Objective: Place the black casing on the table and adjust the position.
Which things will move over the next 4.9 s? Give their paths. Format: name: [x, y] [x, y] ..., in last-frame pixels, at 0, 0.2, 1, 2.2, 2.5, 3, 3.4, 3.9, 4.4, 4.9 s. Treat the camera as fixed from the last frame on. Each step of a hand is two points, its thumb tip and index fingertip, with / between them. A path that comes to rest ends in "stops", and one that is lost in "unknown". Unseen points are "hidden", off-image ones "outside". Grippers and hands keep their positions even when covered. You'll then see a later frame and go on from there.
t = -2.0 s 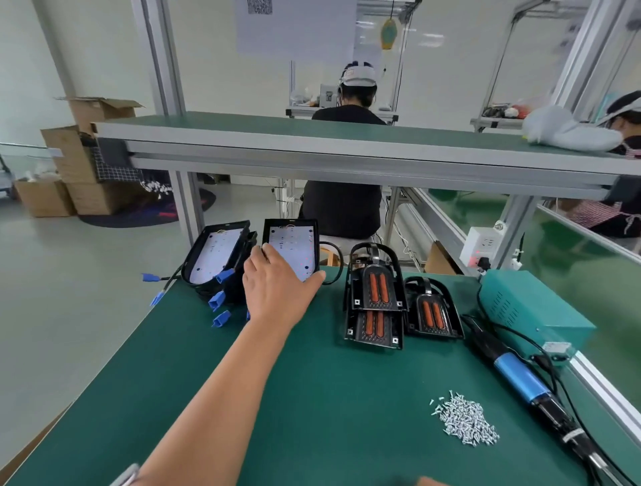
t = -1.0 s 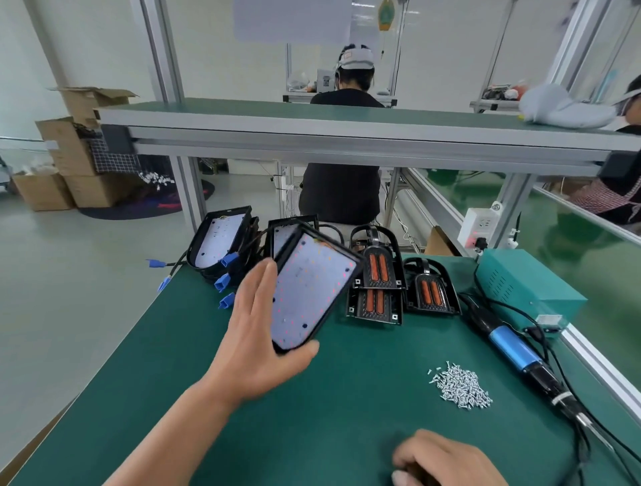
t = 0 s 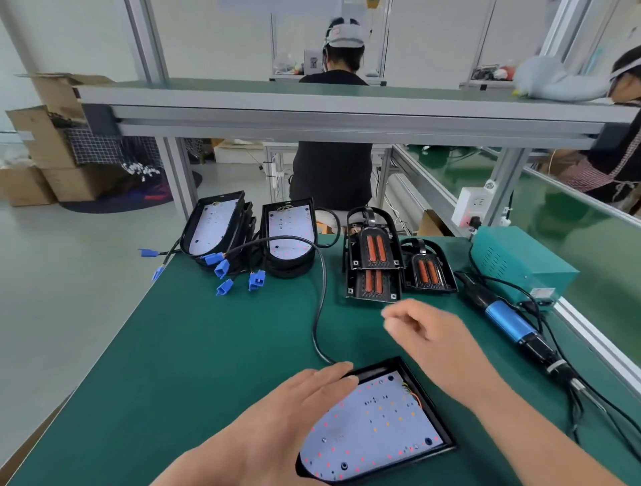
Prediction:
black casing with white LED board: [373, 423] [373, 418] [371, 419] [374, 414] [374, 412] [374, 411] [372, 407] stops
black cover with orange reflectors: [374, 241] [374, 241] [374, 241] [374, 241] [374, 241] [365, 243] [374, 268] [381, 387] [371, 397] [375, 395]
left hand: [348, 479]/[354, 369] [340, 459]/[355, 371] [343, 475]/[351, 366] [343, 472]/[346, 361] [349, 484]/[340, 353] [345, 480]/[336, 350] [343, 471]/[329, 341] [341, 471]/[325, 333] [346, 463]/[349, 371] [343, 469]/[338, 358]
right hand: [387, 323]/[381, 321] [320, 303]/[311, 290] [346, 312]/[353, 317] [407, 305]/[394, 297] [346, 259]/[392, 232] [348, 276]/[376, 240] [391, 323]/[380, 254] [440, 431]/[373, 371] [386, 427]/[360, 380] [378, 411]/[360, 374]

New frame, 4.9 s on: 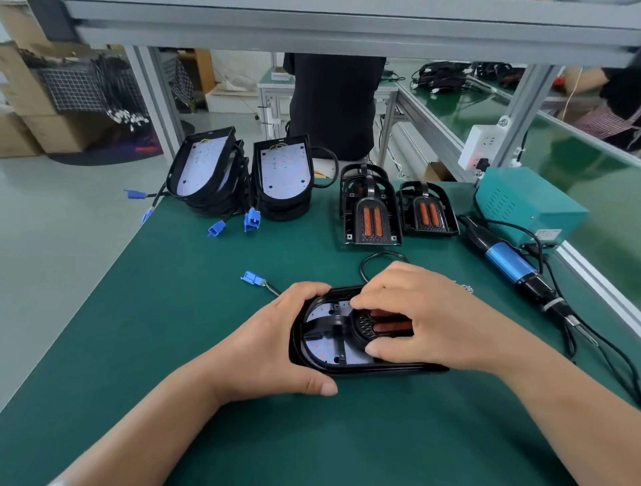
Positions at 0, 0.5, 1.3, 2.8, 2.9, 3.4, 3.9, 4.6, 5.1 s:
black casing with white LED board: [361, 334] [357, 332] [371, 329] stops
blue and black electric screwdriver: [515, 266] [515, 266] [513, 263] [527, 248] [528, 247] [524, 248] [522, 246] [518, 245] [533, 224]
handful of small silver screws: hidden hidden hidden hidden hidden hidden [463, 276] [329, 242] hidden
left hand: [335, 391]/[331, 292] [336, 387]/[334, 296] [343, 388]/[333, 286] [477, 305]/[473, 287] [478, 305]/[472, 290] [473, 304]/[466, 309] [468, 275]/[468, 274] [331, 237]/[335, 230] [326, 246]/[329, 241]
right hand: [371, 340]/[354, 307] [363, 348]/[349, 316] [519, 273]/[534, 255] [526, 261]/[523, 265] [525, 261]/[522, 266] [525, 263]/[520, 270] [526, 260]/[517, 266] [523, 253]/[507, 256] [523, 225]/[508, 230]

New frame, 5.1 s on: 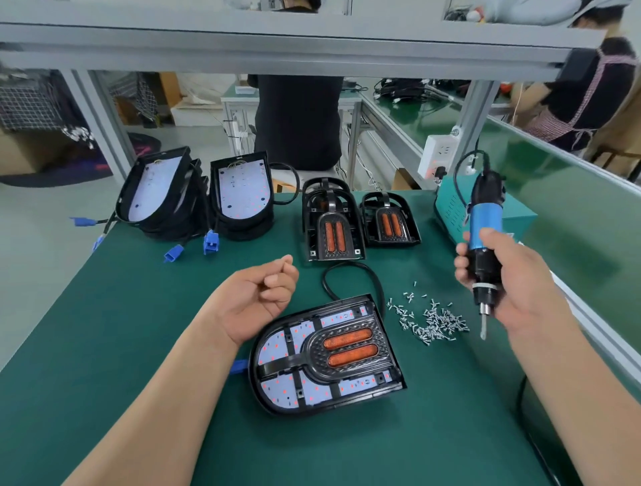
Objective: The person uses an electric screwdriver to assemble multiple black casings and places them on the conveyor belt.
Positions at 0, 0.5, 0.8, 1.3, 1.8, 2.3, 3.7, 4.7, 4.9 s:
blue and black electric screwdriver: [486, 233] [453, 202] [455, 223] [432, 223] [434, 226] [435, 227] [429, 238] [462, 230] [483, 222]
small silver screw: hidden hidden hidden [325, 274] [326, 276] [327, 277] [332, 281] [357, 275] [374, 290]
left hand: [286, 266]/[289, 261] [299, 272]/[305, 266] [312, 275]/[313, 276] [323, 285]/[325, 282] [323, 284]/[326, 280] [325, 284]/[328, 281] [326, 291]/[335, 281] [330, 291]/[329, 302] [334, 309]/[332, 311]
right hand: [477, 234]/[464, 239] [437, 181]/[437, 184] [442, 198]/[447, 200] [401, 208]/[414, 199] [406, 210]/[414, 202] [406, 210]/[414, 203] [411, 214]/[411, 219] [452, 201]/[449, 209] [466, 195]/[463, 199]

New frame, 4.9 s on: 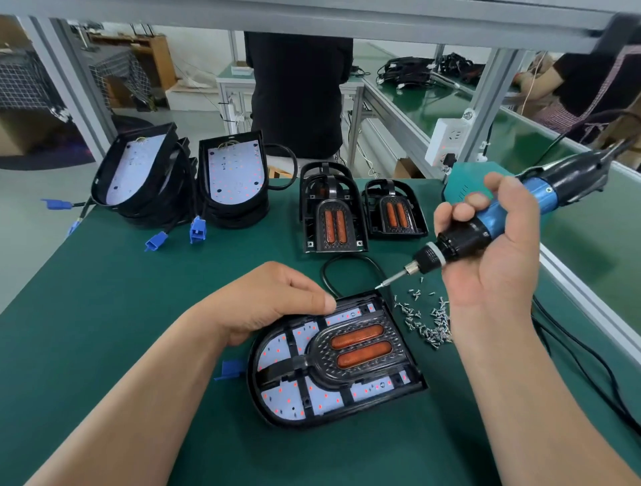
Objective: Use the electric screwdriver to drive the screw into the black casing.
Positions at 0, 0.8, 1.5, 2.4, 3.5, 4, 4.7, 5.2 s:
black casing with white LED board: [335, 360] [338, 359] [342, 357] [346, 360] [349, 373] stops
blue and black electric screwdriver: [509, 211] [472, 206] [444, 207] [450, 202] [446, 209] stops
small silver screw: [379, 287] [371, 308] [365, 311] hidden hidden hidden hidden hidden
left hand: [333, 308]/[331, 310] [337, 307]/[337, 314] [335, 310]/[332, 323] [339, 311]/[335, 321] [315, 259]/[316, 276] [317, 277]/[330, 274] [317, 278]/[324, 274] [320, 282]/[327, 273]
right hand: [491, 180]/[485, 185] [438, 194]/[439, 188] [399, 208]/[401, 185] [398, 207]/[406, 176] [436, 180]/[428, 183] [425, 178]/[421, 182] stops

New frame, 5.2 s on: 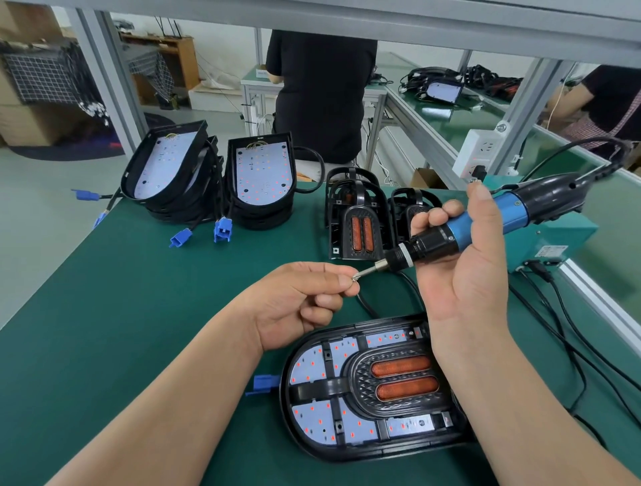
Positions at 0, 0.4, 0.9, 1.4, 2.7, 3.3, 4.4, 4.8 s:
blue and black electric screwdriver: [484, 221] [482, 222] [470, 223] [472, 229] [431, 229] [407, 246] [455, 212] [466, 225]
small silver screw: [354, 279] [353, 281] [352, 278] [355, 276] [331, 347] [321, 355] hidden hidden
left hand: [348, 290]/[356, 281] [347, 291]/[356, 281] [346, 290]/[351, 279] [349, 283]/[356, 279] [316, 332]/[326, 335] [319, 333]/[325, 335] [310, 290]/[328, 288] [324, 263]/[325, 278]
right hand: [467, 190]/[465, 195] [465, 191]/[461, 196] [456, 196]/[452, 202] [458, 202]/[454, 209] [385, 232]/[390, 204] [352, 266]/[356, 219] [458, 200]/[435, 192] [445, 209]/[452, 192]

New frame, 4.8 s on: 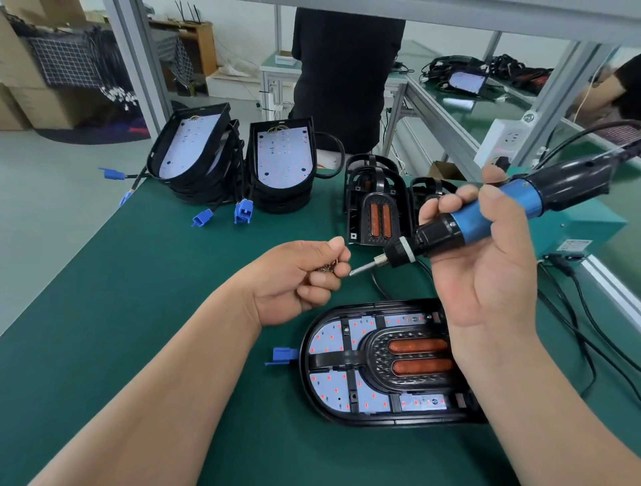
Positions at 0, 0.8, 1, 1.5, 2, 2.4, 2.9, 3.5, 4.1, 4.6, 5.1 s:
blue and black electric screwdriver: [491, 211] [495, 214] [498, 214] [499, 213] [497, 215] [492, 216] [493, 212] [486, 218] [488, 222] [494, 226] [471, 235]
small silver screw: hidden hidden hidden [357, 263] [356, 265] [354, 268] [353, 271] [352, 265] [352, 264] [356, 303] [362, 372]
left hand: [344, 246]/[344, 261] [343, 270]/[362, 268] [347, 262]/[352, 263] [347, 264]/[363, 268] [349, 271]/[354, 266] [350, 277]/[359, 269] [349, 277]/[358, 271] [348, 272]/[356, 264] [346, 261]/[357, 270] [335, 310]/[341, 317] [330, 318]/[341, 318]
right hand: [470, 194]/[478, 178] [474, 196]/[486, 182] [477, 196]/[489, 182] [479, 195]/[491, 181] [478, 196]/[487, 183] [474, 198]/[483, 183] [469, 197]/[483, 178] [474, 193]/[480, 192] [483, 193]/[480, 198] [482, 195]/[478, 190] [439, 223]/[430, 204]

